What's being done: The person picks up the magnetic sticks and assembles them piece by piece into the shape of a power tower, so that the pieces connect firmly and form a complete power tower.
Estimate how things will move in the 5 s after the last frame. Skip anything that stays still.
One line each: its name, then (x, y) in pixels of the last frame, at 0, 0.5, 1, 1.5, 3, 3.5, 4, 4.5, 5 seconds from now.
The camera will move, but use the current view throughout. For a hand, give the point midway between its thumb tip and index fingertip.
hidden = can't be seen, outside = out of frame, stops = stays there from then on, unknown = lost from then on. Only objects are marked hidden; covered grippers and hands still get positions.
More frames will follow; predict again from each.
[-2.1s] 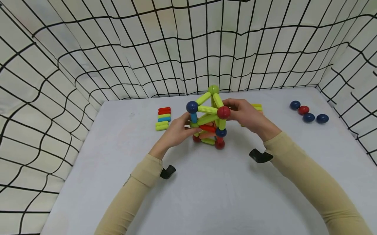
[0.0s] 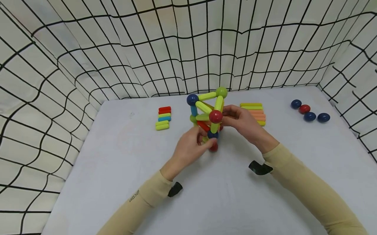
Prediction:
long yellow magnetic stick: hidden (222, 107) hidden hidden (215, 103) stops
short lime magnetic stick: (162, 127) (162, 127) (162, 127) (162, 127) (162, 127) (170, 125) (176, 123) (193, 95) (194, 96)
left hand: (201, 136) (204, 136) (204, 135) (204, 135) (196, 118) (163, 124) (170, 123) (184, 93) (187, 96)
right hand: (211, 115) (211, 115) (211, 110) (218, 94) (256, 120) (265, 121) (269, 121) (245, 118) (216, 127)

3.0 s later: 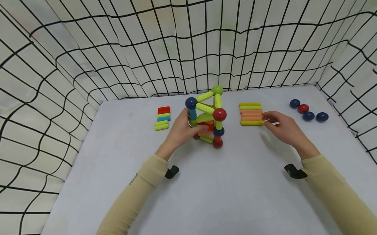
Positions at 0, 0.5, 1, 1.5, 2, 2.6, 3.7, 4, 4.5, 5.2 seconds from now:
short lime magnetic stick: (161, 127) (169, 125) (175, 123) (192, 95) stops
short lime magnetic stick: (161, 123) hidden hidden hidden hidden hidden (207, 80) (212, 80) stops
short light blue magnetic stick: (163, 119) (163, 119) (163, 119) (163, 119) (163, 119) (163, 119) hidden hidden hidden (172, 126)
left hand: (195, 118) (162, 124) (169, 123) (183, 93) (186, 96) (160, 122) (198, 77) (204, 76) (192, 87) (167, 127)
right hand: (255, 119) (264, 121) (268, 120) (244, 117) (215, 127) (217, 128) (213, 133) (213, 133) (214, 135) (215, 137)

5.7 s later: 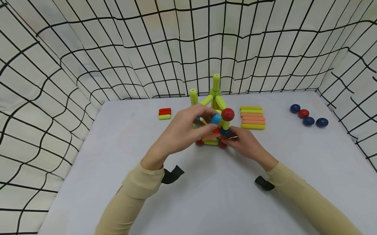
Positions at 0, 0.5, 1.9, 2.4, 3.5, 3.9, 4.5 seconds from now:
magnetic stick and ball tower: (214, 121) (217, 127) (221, 125) (211, 122) stops
short light blue magnetic stick: (216, 119) (230, 103) stops
dark blue magnetic ball: (308, 121) (308, 121) (308, 121) hidden (299, 123) (278, 111) (238, 90)
left hand: (209, 124) (223, 102) (220, 106) (179, 106) (189, 107) stops
right hand: (215, 138) (215, 139) (217, 139) (276, 114) (293, 122) (269, 109) (231, 89)

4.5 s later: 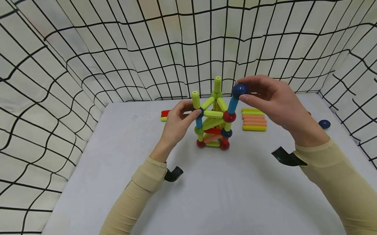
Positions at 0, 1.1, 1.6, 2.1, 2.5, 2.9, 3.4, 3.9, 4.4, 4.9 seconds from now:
dark blue magnetic ball: (324, 124) (324, 124) (322, 123) (291, 106) (254, 85) (220, 72) stops
red magnetic ball: (306, 115) (306, 115) (306, 115) (306, 115) (306, 115) (306, 115) (306, 115) (302, 117) (303, 117) (266, 77)
right hand: (233, 91) (260, 96) (312, 119) unknown

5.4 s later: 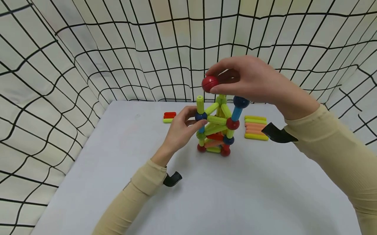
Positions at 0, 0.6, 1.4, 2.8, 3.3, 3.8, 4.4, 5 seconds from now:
red magnetic ball: (210, 84) (201, 91) (205, 94) stops
long yellow magnetic stick: (256, 137) (256, 137) (256, 137) (237, 95) (232, 97) (232, 97) (233, 100) (232, 101)
left hand: (197, 116) (196, 116) (197, 115) (197, 116) (196, 116) (197, 117) (194, 107) (215, 90)
right hand: (204, 85) (194, 92) (249, 93) (230, 102) (227, 101) stops

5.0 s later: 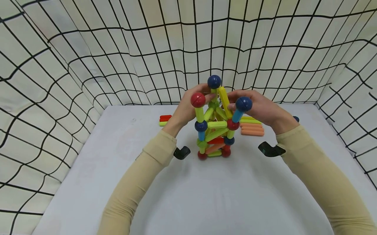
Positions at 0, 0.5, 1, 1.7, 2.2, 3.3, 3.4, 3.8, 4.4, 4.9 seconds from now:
short lime magnetic stick: (200, 115) (200, 115) (200, 115) (216, 118) (234, 115) stops
short lime magnetic stick: (214, 95) (213, 94) (214, 95) (204, 97) (201, 108) (201, 113) stops
short light blue magnetic stick: (237, 116) (237, 116) (237, 116) (238, 98) (222, 90) (217, 92) stops
dark blue magnetic ball: (243, 104) (243, 104) (243, 104) (244, 84) (224, 75) (219, 76) stops
dark blue magnetic ball: (214, 82) (215, 82) (215, 82) (204, 83) (201, 95) (201, 99) stops
red magnetic ball: (198, 100) (198, 100) (198, 100) (216, 105) (235, 102) stops
long yellow magnetic stick: (225, 102) (223, 102) (225, 103) (220, 96) (214, 99) (212, 102) stops
long peach magnetic stick: (252, 133) (252, 133) (252, 133) (252, 133) (252, 133) (237, 93) (235, 92) (225, 98) stops
left hand: (208, 92) (208, 92) (209, 96) (199, 103) (198, 118) (200, 79) (204, 77) (208, 78) (207, 77) (188, 115)
right hand: (218, 102) (216, 103) (227, 123) (226, 114) (221, 107) (232, 107) (228, 101) (221, 101) (223, 102) (243, 135)

